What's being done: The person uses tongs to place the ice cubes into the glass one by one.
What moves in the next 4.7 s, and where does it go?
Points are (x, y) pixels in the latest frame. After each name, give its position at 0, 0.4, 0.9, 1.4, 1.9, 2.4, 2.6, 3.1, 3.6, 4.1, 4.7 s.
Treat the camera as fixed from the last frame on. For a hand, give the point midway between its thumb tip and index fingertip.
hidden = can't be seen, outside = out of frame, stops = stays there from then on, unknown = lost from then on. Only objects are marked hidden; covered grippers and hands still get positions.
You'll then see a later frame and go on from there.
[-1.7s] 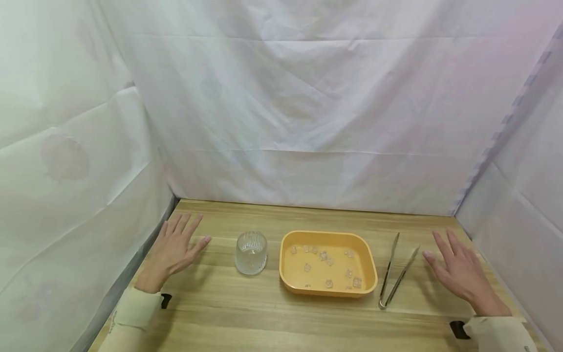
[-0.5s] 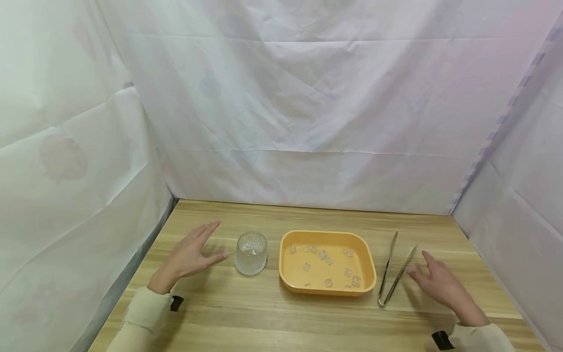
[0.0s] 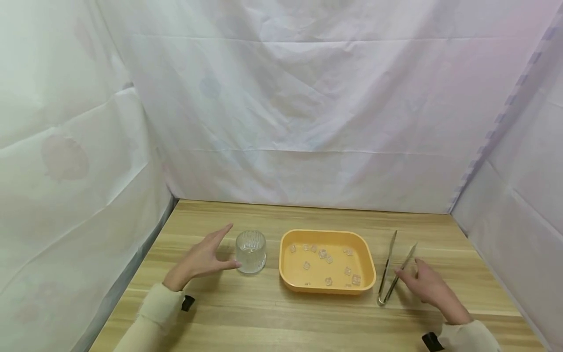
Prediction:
ribbed clear glass: (250, 251) (250, 251) (250, 251) (250, 251) (251, 251) (251, 252) (252, 252) (252, 253) (252, 255) (251, 262) (253, 273)
left hand: (234, 245) (239, 246) (243, 244) (245, 245) (249, 247) (253, 248) (254, 249) (256, 249) (255, 251) (256, 258) (258, 268)
right hand: (410, 265) (398, 277) (398, 268) (395, 271) (398, 273) (400, 273) (402, 272) (399, 269) (395, 265) stops

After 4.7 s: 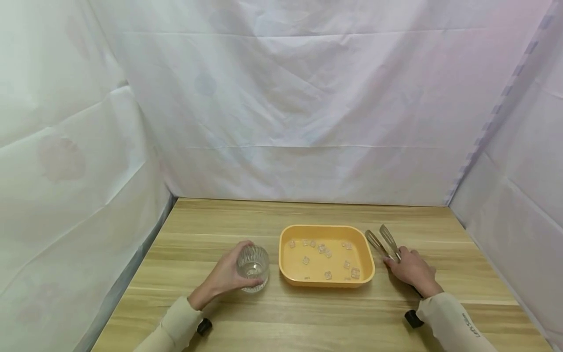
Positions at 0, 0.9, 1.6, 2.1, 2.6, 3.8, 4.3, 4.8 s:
ribbed clear glass: (252, 269) (259, 282) (261, 283) (262, 284) (262, 283) hidden (261, 283) (261, 282)
metal tongs: (397, 260) (399, 259) (402, 253) (396, 250) (388, 250) (371, 251) (366, 253) (362, 258)
left hand: (258, 264) (264, 278) stops
right hand: (395, 257) (397, 256) (396, 248) (386, 244) (375, 243) (359, 253) (355, 260) (353, 265)

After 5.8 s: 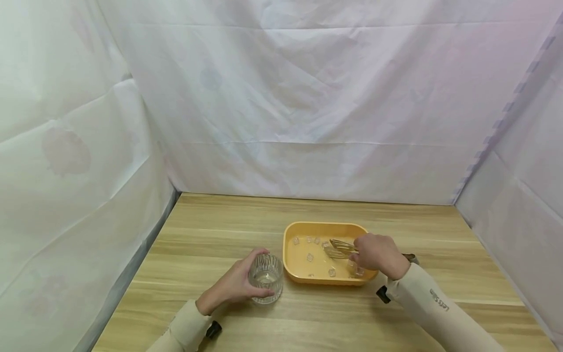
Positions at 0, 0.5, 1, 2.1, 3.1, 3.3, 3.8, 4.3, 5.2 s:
ribbed clear glass: (265, 279) (265, 279) (265, 279) (267, 280) (268, 282) (268, 283) (270, 288) (277, 296) (289, 303)
metal tongs: (367, 253) (366, 255) (368, 251) (370, 245) (359, 245) (356, 246) (348, 252) (342, 257) (340, 275)
clear ice cube: (333, 249) (331, 249) (332, 241) (333, 228) (319, 225) (315, 226) (304, 231) (297, 239) (292, 263)
left hand: (270, 274) (270, 273) (271, 274) (272, 275) (272, 276) (272, 277) (273, 284) (283, 295) (294, 302)
right hand: (357, 262) (355, 263) (358, 258) (360, 249) (350, 250) (347, 252) (336, 255) (331, 263) (329, 283)

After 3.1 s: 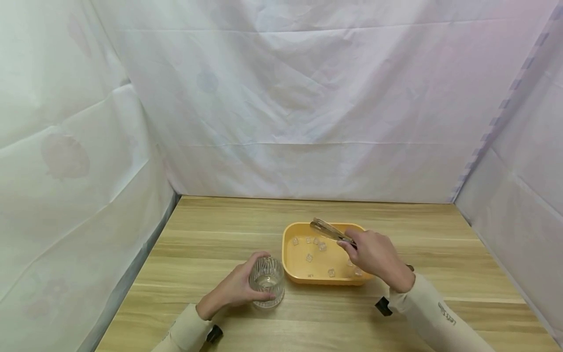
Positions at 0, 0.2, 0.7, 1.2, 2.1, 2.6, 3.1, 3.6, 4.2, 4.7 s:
ribbed clear glass: (267, 283) (267, 283) (268, 289) (276, 296) (287, 303) stops
metal tongs: (356, 244) (354, 245) (345, 251) (339, 256) (337, 274) (337, 282) (337, 282) (338, 281) (343, 274) (354, 253)
clear ice cube: (317, 225) (312, 226) (301, 231) (295, 239) (289, 263) (289, 273) (289, 273) hidden hidden hidden
left hand: (271, 277) (271, 277) (272, 285) (281, 295) (292, 302) stops
right hand: (347, 249) (344, 251) (333, 254) (328, 262) (326, 282) (327, 291) (326, 291) (327, 291) (330, 282) (343, 259)

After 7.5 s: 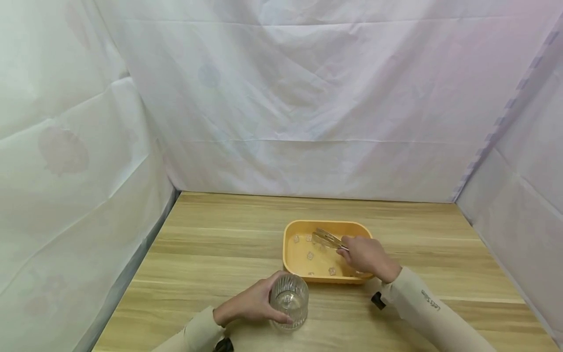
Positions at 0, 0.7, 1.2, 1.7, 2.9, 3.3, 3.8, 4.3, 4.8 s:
metal tongs: (351, 251) (353, 246) (355, 245) (354, 245) (342, 262) (336, 271) (335, 278) stops
clear ice cube: (319, 236) (317, 229) (317, 227) (315, 227) (294, 250) (288, 263) (286, 274) (287, 276) hidden
right hand: (343, 255) (344, 250) (344, 248) (343, 249) (331, 269) (325, 279) (325, 288) stops

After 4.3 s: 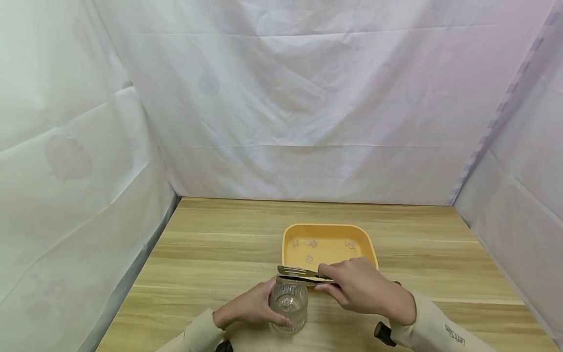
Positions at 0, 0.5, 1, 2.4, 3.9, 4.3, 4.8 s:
metal tongs: (333, 279) (334, 279) (338, 274) (349, 255) (347, 259) (347, 258) (348, 253)
clear ice cube: (310, 259) (310, 259) (310, 259) hidden (310, 254) (310, 252) (308, 245)
right hand: (324, 290) (325, 289) (324, 282) (339, 264) (337, 265) (335, 264) (337, 259)

